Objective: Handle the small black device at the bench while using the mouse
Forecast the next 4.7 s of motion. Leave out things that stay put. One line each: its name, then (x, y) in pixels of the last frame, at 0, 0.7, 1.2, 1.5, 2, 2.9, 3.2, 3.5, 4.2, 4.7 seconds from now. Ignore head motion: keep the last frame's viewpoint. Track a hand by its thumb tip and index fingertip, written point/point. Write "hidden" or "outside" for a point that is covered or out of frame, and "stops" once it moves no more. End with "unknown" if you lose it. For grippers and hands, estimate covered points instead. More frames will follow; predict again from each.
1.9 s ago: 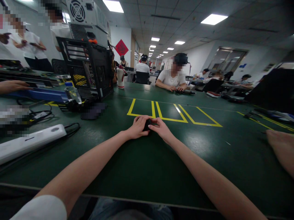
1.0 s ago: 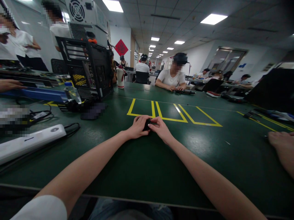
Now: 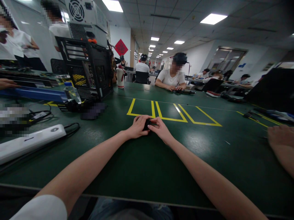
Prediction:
black computer mouse: (147, 124) (147, 124) (147, 124) (147, 124) (147, 124) (147, 124) (147, 124) (148, 124) (144, 121) (149, 116)
black mouse base piece: hidden hidden hidden hidden hidden hidden hidden hidden (155, 125) (162, 122)
left hand: (148, 131)/(152, 119) (148, 131)/(152, 119) (148, 131)/(151, 119) (148, 131)/(152, 119) (148, 131)/(152, 119) (148, 131)/(152, 119) (148, 131)/(151, 119) (148, 131)/(152, 119) (147, 124)/(146, 115) (154, 121)/(150, 109)
right hand: (149, 127)/(151, 122) (150, 126)/(151, 122) (149, 127)/(151, 122) (150, 126)/(151, 121) (150, 126)/(151, 122) (149, 126)/(151, 120) (150, 126)/(151, 122) (150, 127)/(151, 120) (153, 128)/(155, 122) (161, 124)/(162, 119)

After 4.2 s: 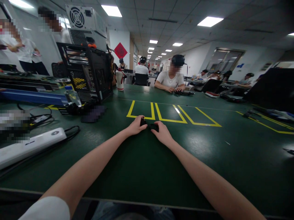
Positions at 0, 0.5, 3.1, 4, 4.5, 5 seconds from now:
black computer mouse: (143, 123) (148, 117) (74, 160) (146, 124) stops
black mouse base piece: (154, 127) (162, 124) hidden hidden hidden hidden
left hand: (147, 126)/(145, 117) (153, 123)/(150, 111) (79, 163)/(82, 151) (148, 131)/(150, 118) stops
right hand: (153, 130)/(155, 124) (161, 126)/(162, 121) (201, 164)/(200, 156) (149, 123)/(148, 119) stops

